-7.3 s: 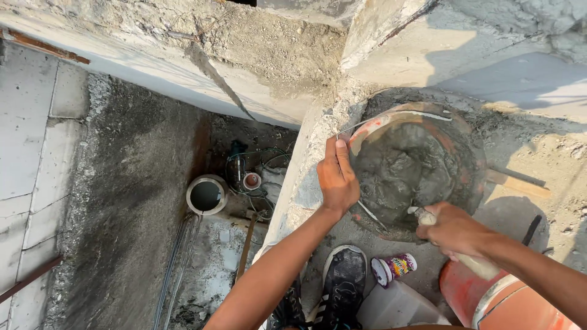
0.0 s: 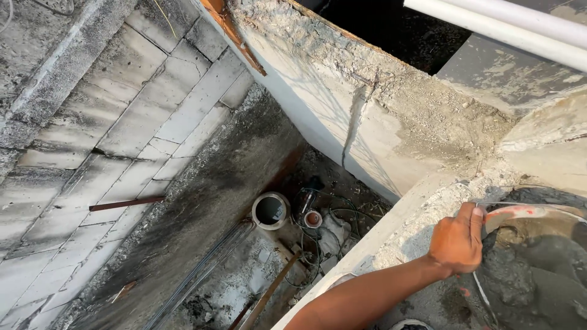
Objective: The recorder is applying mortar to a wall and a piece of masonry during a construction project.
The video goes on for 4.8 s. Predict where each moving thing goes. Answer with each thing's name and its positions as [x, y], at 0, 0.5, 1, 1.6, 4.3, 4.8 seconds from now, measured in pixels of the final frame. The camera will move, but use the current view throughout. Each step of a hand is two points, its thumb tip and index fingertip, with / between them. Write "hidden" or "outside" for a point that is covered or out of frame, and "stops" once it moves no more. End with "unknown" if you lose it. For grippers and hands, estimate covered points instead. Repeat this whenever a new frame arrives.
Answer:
mortar bucket with wire handle: [541, 270] [543, 272] [549, 278] [555, 284] [414, 239] [417, 241]
trowel with wooden handle: hidden hidden outside outside [445, 250] [445, 250]
left hand: [479, 211]/[481, 214] [479, 209]/[482, 212] [471, 207]/[475, 209] [474, 211]/[472, 211] [354, 243]/[354, 225] [355, 248]/[358, 231]

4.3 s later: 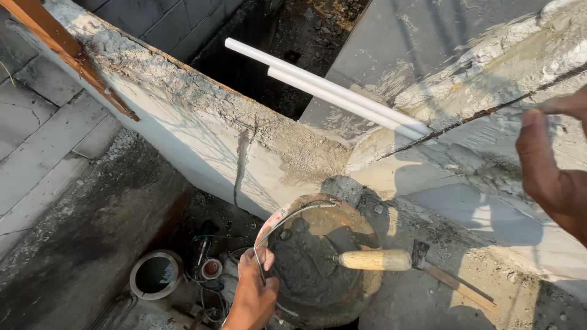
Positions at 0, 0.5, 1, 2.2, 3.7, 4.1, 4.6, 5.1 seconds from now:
mortar bucket with wire handle: [319, 261] [324, 263] [325, 265] [276, 246] [252, 304] outside outside outside
trowel with wooden handle: [347, 259] [347, 259] [347, 259] [347, 259] [347, 259] [347, 259] outside outside
left hand: [270, 284]/[267, 264] [274, 288]/[273, 270] [264, 298]/[267, 275] [224, 289]/[221, 284] outside outside outside outside

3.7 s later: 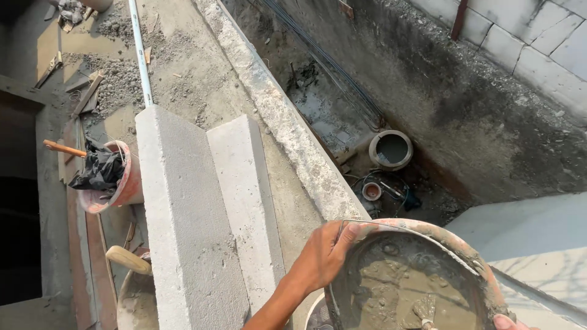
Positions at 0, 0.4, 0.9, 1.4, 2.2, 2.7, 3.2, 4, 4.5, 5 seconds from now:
mortar bucket with wire handle: [415, 284] [336, 232] [315, 215] [306, 212] [326, 213] [346, 210] [345, 206] [340, 201] [329, 207] [314, 210]
trowel with wooden handle: [426, 318] [426, 318] [389, 258] [395, 224] [481, 294] [478, 283] [475, 272] [419, 290] [398, 288] [449, 265]
left hand: [354, 226]/[343, 239] [287, 159]/[285, 178] [298, 141]/[302, 157] [304, 145]/[309, 162] [313, 139]/[316, 163] [335, 136]/[341, 162] [320, 139]/[325, 164] [306, 147]/[312, 171] [298, 142]/[307, 167] [282, 149]/[293, 168]
right hand: [482, 303]/[483, 302] [412, 238]/[407, 230] [355, 272]/[375, 267] [380, 221]/[390, 222] outside/[518, 316] unknown

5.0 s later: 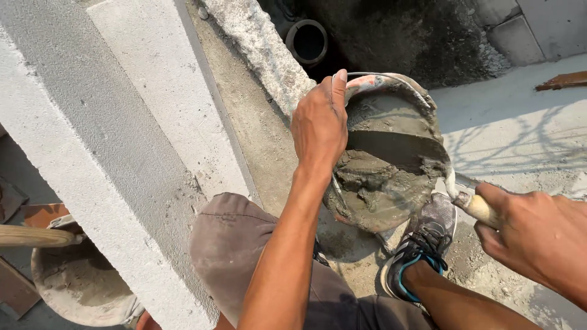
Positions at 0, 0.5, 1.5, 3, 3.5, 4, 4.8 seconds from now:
mortar bucket with wire handle: [385, 153] [383, 157] [348, 154] hidden hidden hidden [421, 135]
trowel with wooden handle: [440, 174] [404, 199] [475, 184] outside outside outside [406, 194]
left hand: [340, 74]/[338, 98] [346, 76]/[349, 96] [306, 72]/[295, 110] unknown
right hand: [480, 216]/[488, 217] [428, 229]/[434, 218] [528, 241]/[518, 234] outside outside outside [429, 222]/[415, 195]

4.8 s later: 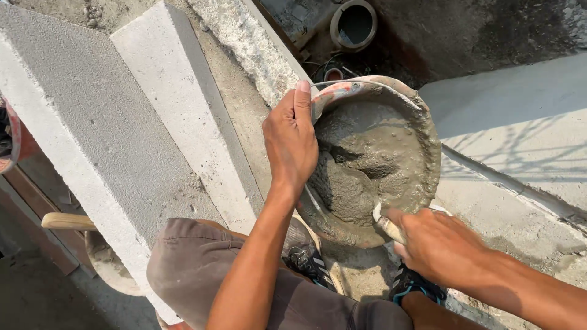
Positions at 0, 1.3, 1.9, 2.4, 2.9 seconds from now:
mortar bucket with wire handle: [369, 161] hidden [351, 164] [361, 172] [375, 173]
trowel with wooden handle: [380, 215] outside outside [384, 195] [368, 220]
right hand: [398, 248]/[392, 216] outside outside [426, 220]/[428, 222] [370, 256]/[373, 225]

